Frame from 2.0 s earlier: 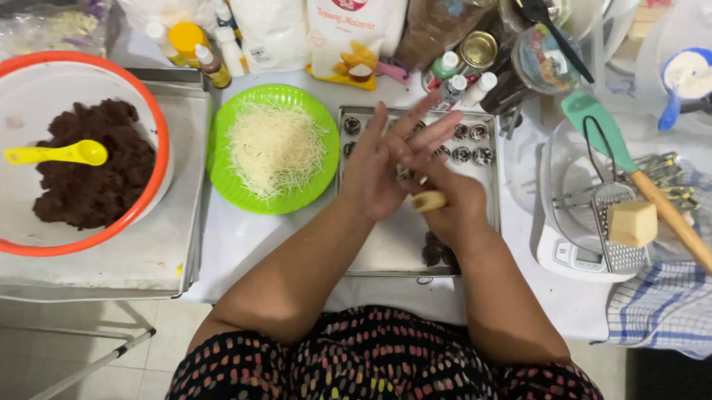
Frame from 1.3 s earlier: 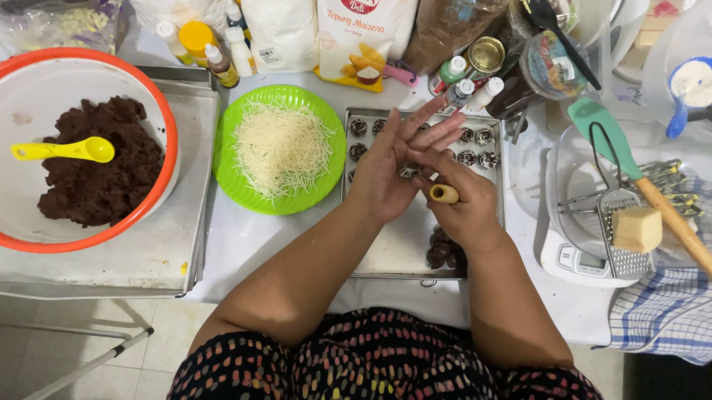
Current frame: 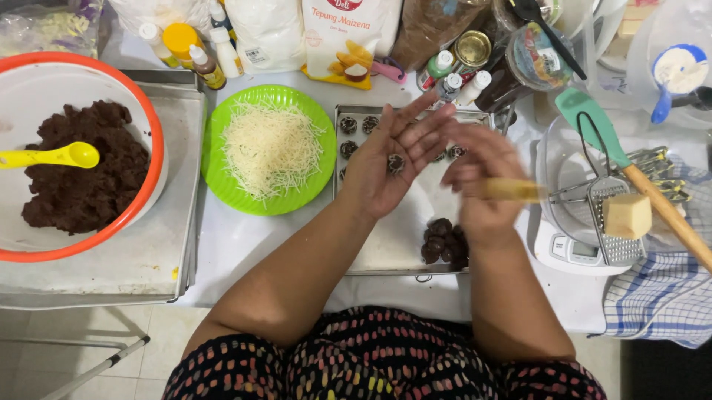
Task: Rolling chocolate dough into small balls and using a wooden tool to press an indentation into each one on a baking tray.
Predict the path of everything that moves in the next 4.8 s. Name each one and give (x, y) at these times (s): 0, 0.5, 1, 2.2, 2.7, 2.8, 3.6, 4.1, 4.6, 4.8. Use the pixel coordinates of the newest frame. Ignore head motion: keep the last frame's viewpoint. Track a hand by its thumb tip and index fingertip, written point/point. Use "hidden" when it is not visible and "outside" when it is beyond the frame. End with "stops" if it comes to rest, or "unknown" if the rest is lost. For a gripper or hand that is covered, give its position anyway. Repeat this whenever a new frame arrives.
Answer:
wooden stick tool: (503, 190) (554, 106) (499, 81) (458, 131) (452, 143) (449, 141) (445, 140) (451, 147) (447, 152) (451, 158)
cheese-coated chocolate dough ball: (395, 163) (384, 154) stops
left hand: (388, 106)/(435, 97) (373, 96)/(415, 84) (372, 93)/(416, 83) (363, 91)/(420, 81) stops
right hand: (472, 166)/(454, 138) (474, 102)/(486, 111) (436, 112)/(463, 87) (402, 153)/(421, 129) (401, 160)/(406, 143) (401, 158)/(403, 141) (392, 153)/(394, 143) (399, 159)/(406, 140) (400, 160)/(406, 141) (402, 164)/(402, 146)

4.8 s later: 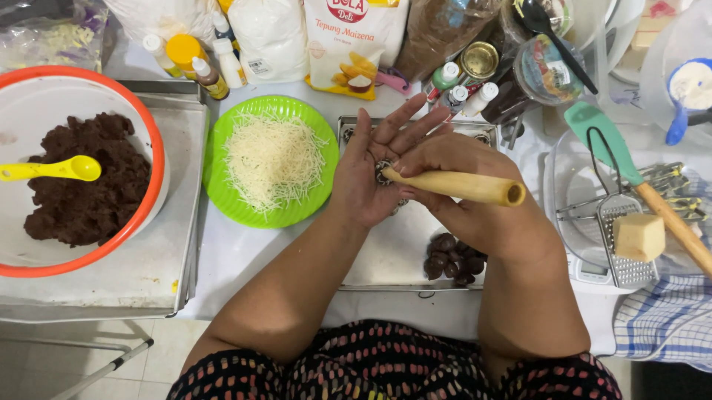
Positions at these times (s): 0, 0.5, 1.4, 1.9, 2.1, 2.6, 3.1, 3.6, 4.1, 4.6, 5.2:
wooden stick tool: (452, 184) (485, 153) (450, 177) (446, 184) (451, 187) (555, 136) (430, 149) (413, 170) (414, 165) (409, 152) (405, 149)
cheese-coated chocolate dough ball: (383, 172) (385, 176) (384, 175) (383, 172) (384, 173) (385, 172) (372, 168) (367, 167) (372, 167) (378, 169) (382, 166)
left hand: (364, 111)/(424, 100) (365, 111)/(428, 100) (362, 112)/(423, 100) (365, 111)/(422, 101) (367, 112)/(423, 102) (360, 109)/(424, 98) (328, 106)/(395, 76) (328, 105)/(385, 71) (332, 105)/(392, 75) (334, 105)/(404, 77) (332, 104)/(394, 75)
right hand: (401, 189)/(402, 171) (416, 173)/(439, 148) (400, 188)/(408, 165) (402, 189)/(394, 169) (404, 193)/(392, 170) (454, 154)/(488, 121) (416, 169)/(412, 162) (410, 184)/(404, 175) (411, 180)/(402, 172) (395, 169)/(397, 153) (390, 170)/(394, 134)

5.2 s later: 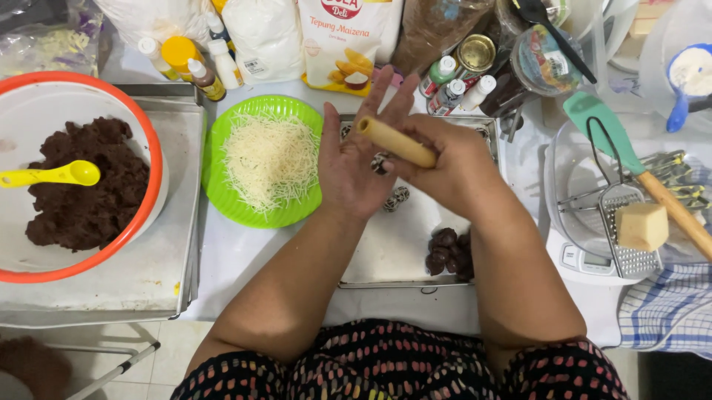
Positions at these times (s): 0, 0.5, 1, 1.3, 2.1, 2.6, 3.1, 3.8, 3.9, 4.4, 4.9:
wooden stick tool: (403, 146) (467, 134) (436, 158) (428, 160) (435, 158) (442, 144) (411, 177) (420, 173) (434, 162) (410, 173) (560, 191)
cheese-coated chocolate dough ball: (380, 163) (456, 166) (429, 186) (423, 186) stops
cheese-coated chocolate dough ball: (400, 193) (400, 193) (400, 193) (400, 193) (400, 193) (400, 193) (400, 193) (413, 185) (413, 175) (402, 171) (391, 167)
left hand: (328, 102)/(389, 71) (291, 96)/(338, 58) (279, 91)/(324, 52) (278, 92)/(323, 51) (282, 91)/(327, 52) (278, 92)/(323, 50) (276, 90)/(321, 51) (289, 89)/(332, 54) (322, 90)/(364, 64) (388, 112)/(427, 99) (382, 107)/(429, 94)
right hand: (388, 167)/(391, 131) (454, 160)/(459, 145) (431, 182)/(433, 173) (425, 182)/(425, 175) (436, 179)/(434, 176) (450, 169)/(445, 163) (418, 193)/(417, 187) (413, 195)/(419, 182) (411, 188)/(414, 162) (386, 180)/(394, 150) (570, 188)/(517, 158)

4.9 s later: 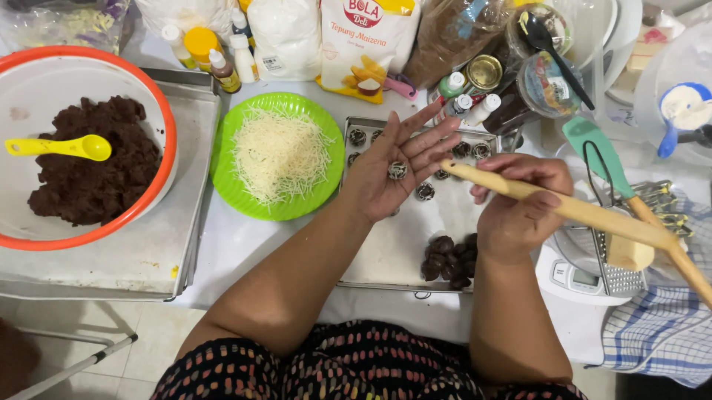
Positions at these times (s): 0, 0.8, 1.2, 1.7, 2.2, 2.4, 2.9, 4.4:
wooden stick tool: (556, 204) (514, 188) (504, 189) (495, 188) (491, 191) (490, 193) (487, 193) (553, 188)
left hand: (394, 113)/(439, 105) (400, 112)/(446, 108) (398, 114)/(448, 110) (398, 117)/(445, 112) (398, 117)/(450, 113) (397, 117)/(449, 113) (394, 116)/(450, 112) (394, 112)/(454, 111)
right hand: (567, 201)/(518, 172) (450, 187)/(499, 161) (439, 190)/(491, 156) (453, 187)/(480, 156) (438, 190)/(460, 175) (437, 192)/(457, 177) (432, 190)/(451, 177) (506, 190)/(520, 170)

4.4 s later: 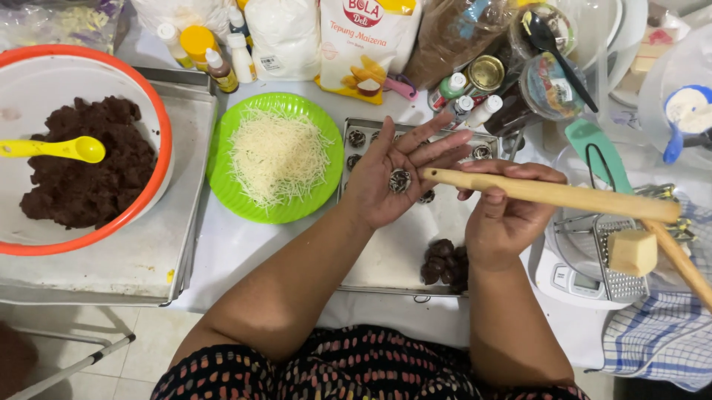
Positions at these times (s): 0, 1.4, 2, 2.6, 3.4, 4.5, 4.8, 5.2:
wooden stick tool: (547, 193) (496, 207) (504, 205) (486, 205) (478, 204) (492, 212) (486, 212) (538, 210)
right hand: (500, 195)/(515, 174) (438, 202)/(462, 185) (446, 201)/(466, 183) (428, 202)/(451, 185) (419, 201)/(444, 180) (439, 206)/(455, 185) (427, 203)/(448, 182) (496, 186)/(503, 175)

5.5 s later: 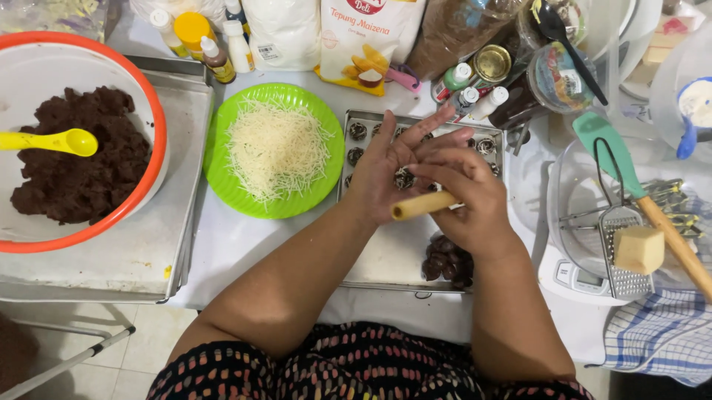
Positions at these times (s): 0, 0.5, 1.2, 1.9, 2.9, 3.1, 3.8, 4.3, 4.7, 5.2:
wooden stick tool: (432, 202) (410, 204) (423, 212) (411, 225) (474, 186) (428, 201) (428, 197) (469, 151) (422, 181) (420, 158)
left hand: (380, 111)/(446, 110) (394, 114)/(457, 118) (391, 111)/(458, 113) (389, 113)/(454, 114) (372, 102)/(448, 93) (373, 104)/(445, 91) (368, 107)/(440, 93) (376, 112)/(444, 101) (378, 110)/(441, 103) (308, 84)/(359, 54)
right hand: (410, 183)/(414, 167) (410, 188)/(403, 172) (405, 185)/(404, 173) (415, 194)/(409, 188) (424, 176)/(429, 153) (398, 190)/(408, 158) (391, 184)/(402, 163) (423, 171)/(432, 152) (400, 182)/(413, 162) (411, 182)/(420, 175)

